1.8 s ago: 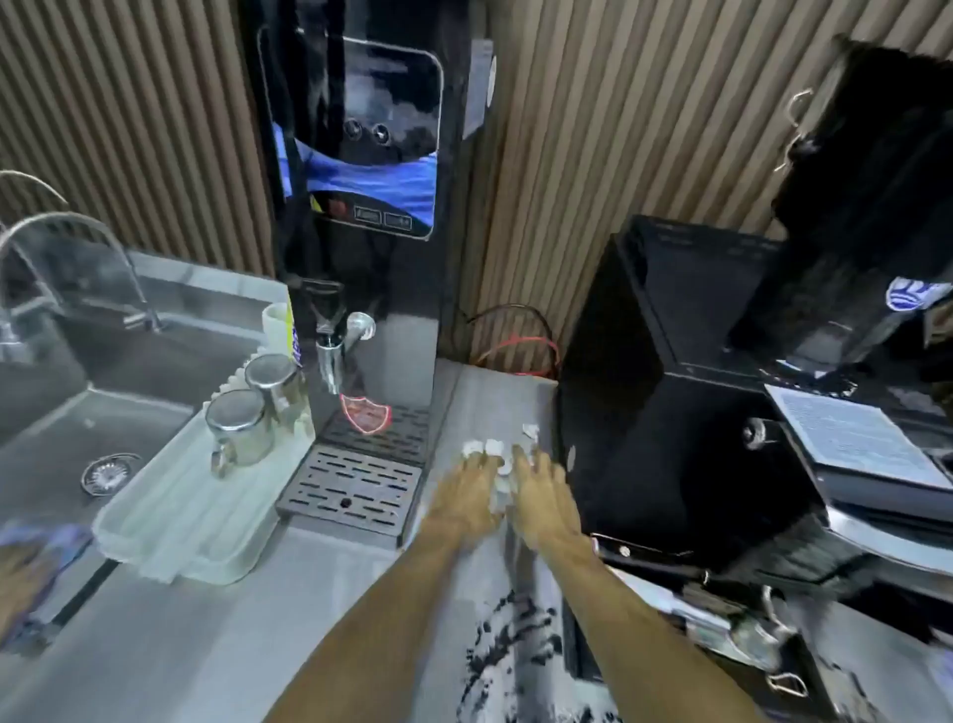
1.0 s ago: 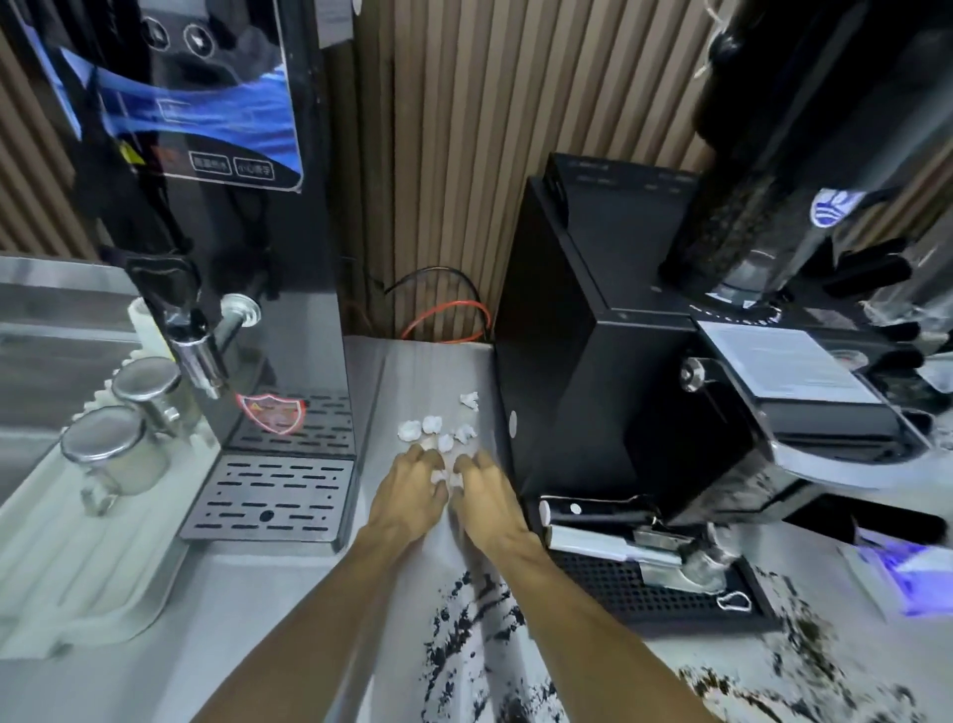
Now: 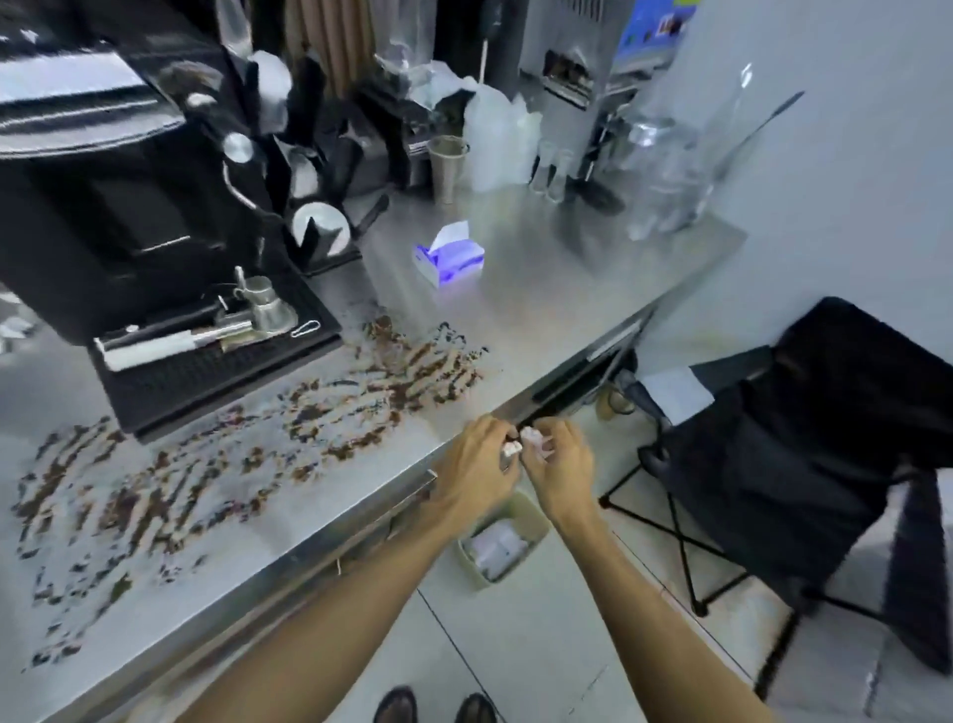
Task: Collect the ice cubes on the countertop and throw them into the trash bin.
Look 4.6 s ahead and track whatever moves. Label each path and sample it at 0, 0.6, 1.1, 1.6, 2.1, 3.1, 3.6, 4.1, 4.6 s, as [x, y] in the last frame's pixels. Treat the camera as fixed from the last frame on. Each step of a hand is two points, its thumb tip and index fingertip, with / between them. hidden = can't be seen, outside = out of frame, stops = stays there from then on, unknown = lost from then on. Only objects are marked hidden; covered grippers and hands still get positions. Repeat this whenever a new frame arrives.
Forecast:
white crumpled ice cube: outside outside outside outside outside outside [19, 374] [426, 422] [504, 517]
white crumpled ice cube: outside outside outside outside outside outside [68, 357] [449, 394] [536, 509]
left hand: [514, 454]/[512, 443] [511, 526]/[507, 509] [548, 439]/[547, 424] [303, 354]/[299, 330] outside outside [7, 377]/[0, 361] [431, 434]/[423, 412] [507, 517]/[505, 503]
right hand: [521, 441]/[531, 433] [522, 524]/[531, 508] [557, 434]/[563, 429] [343, 354]/[352, 341] outside outside [47, 368]/[31, 347] [442, 407]/[444, 384] [536, 518]/[534, 504]

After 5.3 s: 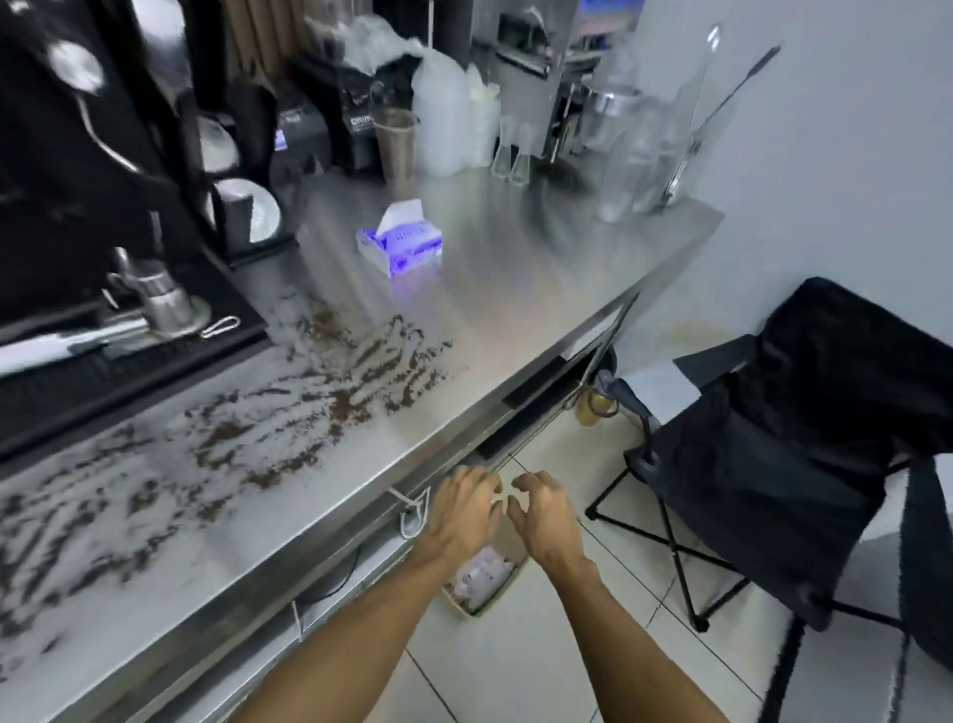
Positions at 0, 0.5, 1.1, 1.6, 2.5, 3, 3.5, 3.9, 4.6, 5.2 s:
white crumpled ice cube: outside outside outside outside outside [271, 395] [489, 511] [478, 550] hidden hidden
white crumpled ice cube: outside outside outside outside outside [312, 388] [516, 495] hidden hidden hidden
left hand: [502, 494]/[502, 477] [308, 330]/[314, 306] outside outside outside [281, 399]/[283, 367] [489, 516]/[487, 493] [485, 555]/[482, 537] [519, 430]/[516, 402] [51, 401]/[44, 357]
right hand: [515, 499]/[514, 485] [353, 338]/[358, 321] outside outside outside [306, 393]/[290, 380] [514, 502]/[509, 490] [501, 551]/[504, 537] [535, 428]/[536, 407] [103, 384]/[113, 345]

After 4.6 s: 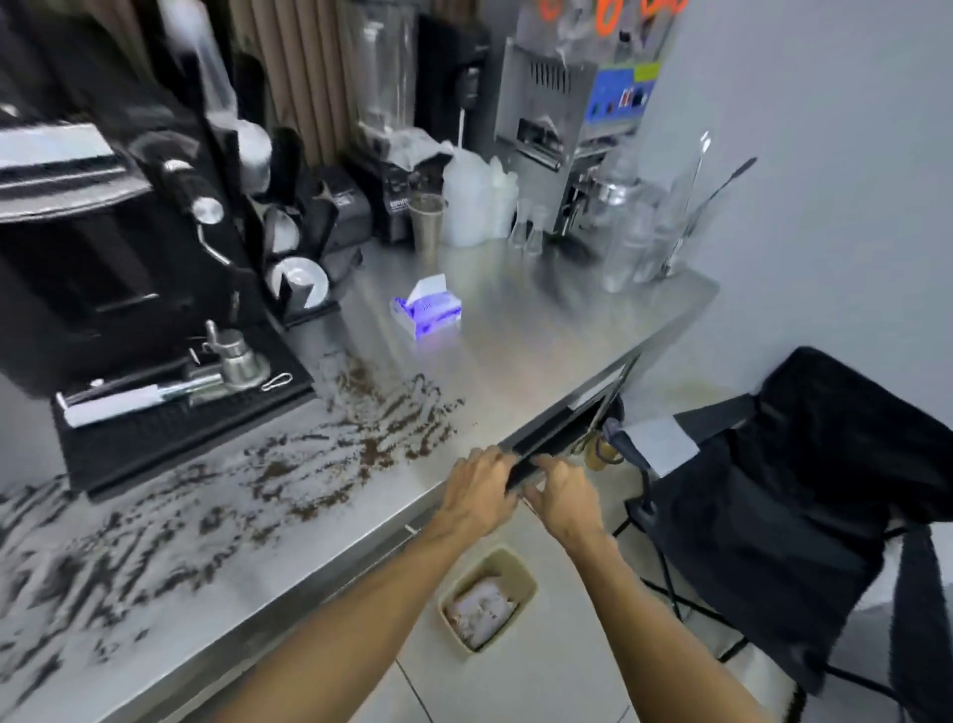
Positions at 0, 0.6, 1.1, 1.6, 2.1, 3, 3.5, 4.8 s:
white crumpled ice cube: outside outside outside outside outside [173, 444] [489, 509] hidden
white crumpled ice cube: outside outside outside outside outside [217, 418] [507, 490] hidden
left hand: [515, 483]/[515, 458] [161, 446]/[157, 411] outside outside outside [183, 444]/[178, 417] [488, 518]/[492, 492] [526, 421]/[525, 422]
right hand: [529, 481]/[531, 463] [200, 435]/[207, 404] outside outside outside [209, 425]/[190, 404] [502, 494]/[500, 481] [554, 424]/[550, 423]

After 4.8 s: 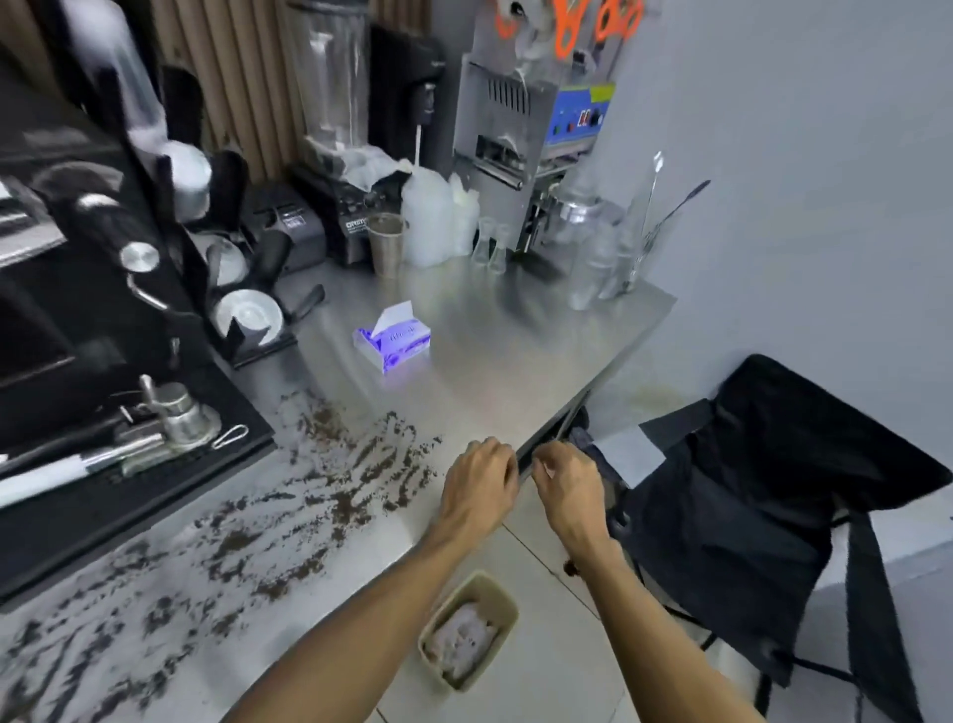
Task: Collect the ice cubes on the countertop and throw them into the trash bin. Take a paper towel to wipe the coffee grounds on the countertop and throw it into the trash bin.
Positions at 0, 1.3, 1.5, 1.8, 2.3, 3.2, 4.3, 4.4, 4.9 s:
white paper towel: [393, 316] [387, 316] [385, 303] [387, 285] [419, 238] [335, 406] [323, 399] [324, 395] [324, 386]
left hand: [513, 463]/[511, 463] [404, 354]/[374, 325] [405, 351]/[375, 329] [407, 347]/[377, 321] [420, 343]/[350, 296] [281, 421]/[298, 401] [269, 419]/[272, 405] [276, 403]/[278, 401] [284, 394]/[282, 383]
right hand: [541, 464]/[536, 462] [394, 302]/[390, 304] [393, 280]/[390, 282] [398, 249]/[393, 253] [437, 219]/[433, 211] [378, 382]/[368, 373] [376, 380]/[363, 383] [366, 374]/[362, 381] [361, 379]/[350, 370]

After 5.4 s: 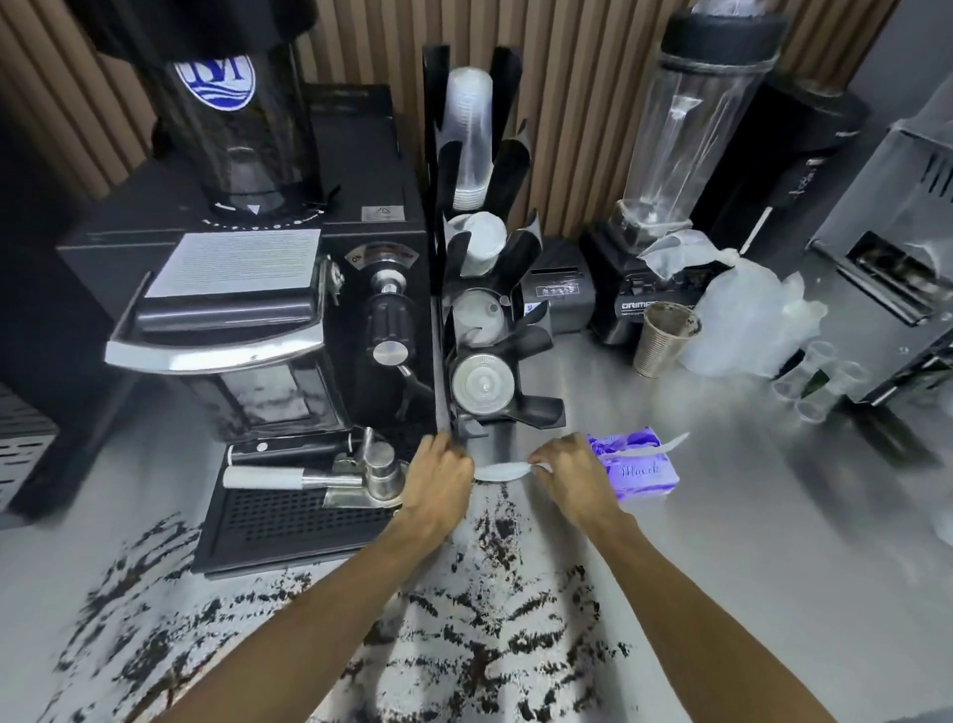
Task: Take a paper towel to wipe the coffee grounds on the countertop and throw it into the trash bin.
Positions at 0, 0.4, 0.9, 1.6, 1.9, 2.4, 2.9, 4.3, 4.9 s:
white paper towel: [503, 471] [493, 463] [505, 525] [510, 540] [510, 521] [510, 537] [506, 550] [542, 547] [535, 575]
left hand: [455, 478]/[454, 470] [457, 467]/[449, 457] [465, 531]/[463, 522] [459, 534]/[468, 528] [474, 516]/[473, 511] [468, 528]/[469, 526] [448, 540]/[452, 539] [471, 523]/[490, 542] [486, 545]/[491, 552]
right hand: [535, 468]/[532, 461] [526, 459]/[523, 463] [539, 527]/[532, 514] [546, 531]/[533, 521] [552, 511]/[539, 507] [554, 526]/[541, 518] [549, 541]/[534, 533] [592, 552]/[578, 545] [585, 596]/[573, 587]

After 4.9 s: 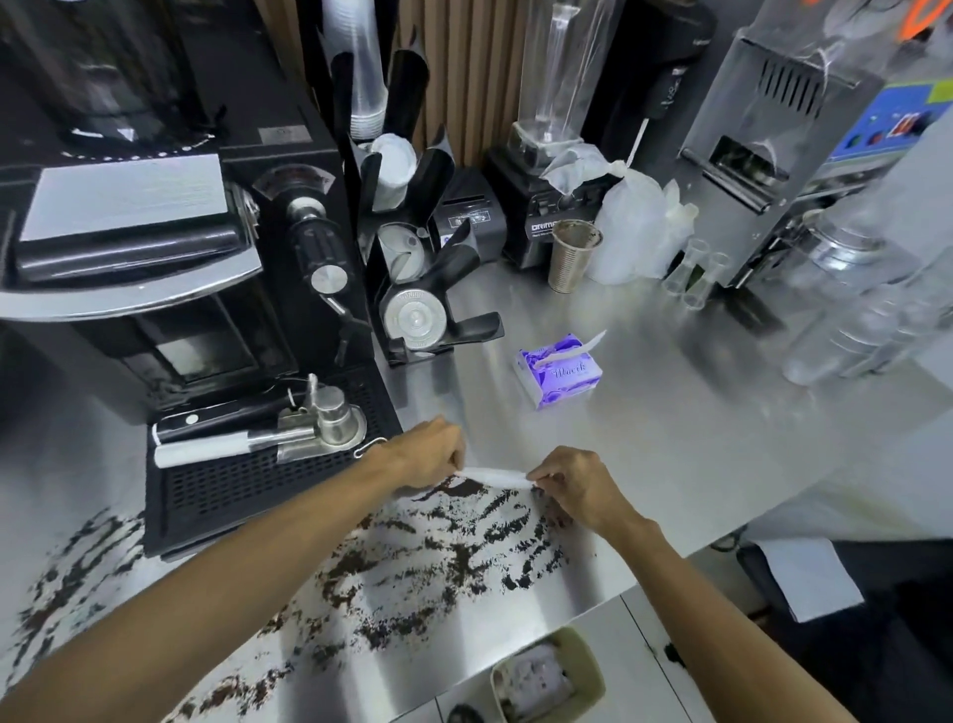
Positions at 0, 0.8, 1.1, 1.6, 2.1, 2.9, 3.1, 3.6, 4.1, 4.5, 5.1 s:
white paper towel: [496, 477] [507, 466] [557, 463] [529, 509] [523, 498] [492, 533] [479, 539] [467, 550] [461, 551] [457, 555] [450, 555]
left hand: [448, 462]/[454, 468] [461, 451]/[476, 450] [511, 443]/[527, 442] [504, 475]/[514, 475] [488, 468]/[500, 462] [455, 495]/[465, 494] [433, 509]/[449, 512] [429, 540]/[442, 534] [430, 549]/[441, 552] [448, 561]/[449, 549] [450, 558]/[465, 525]
right hand: [542, 483]/[530, 479] [559, 471]/[544, 466] [604, 479]/[590, 471] [561, 554]/[546, 539] [570, 529]/[557, 516] [540, 572]/[522, 556] [512, 582]/[506, 591] [481, 591]/[485, 605] [453, 572]/[471, 603] [449, 568]/[466, 569] [451, 568]/[469, 542]

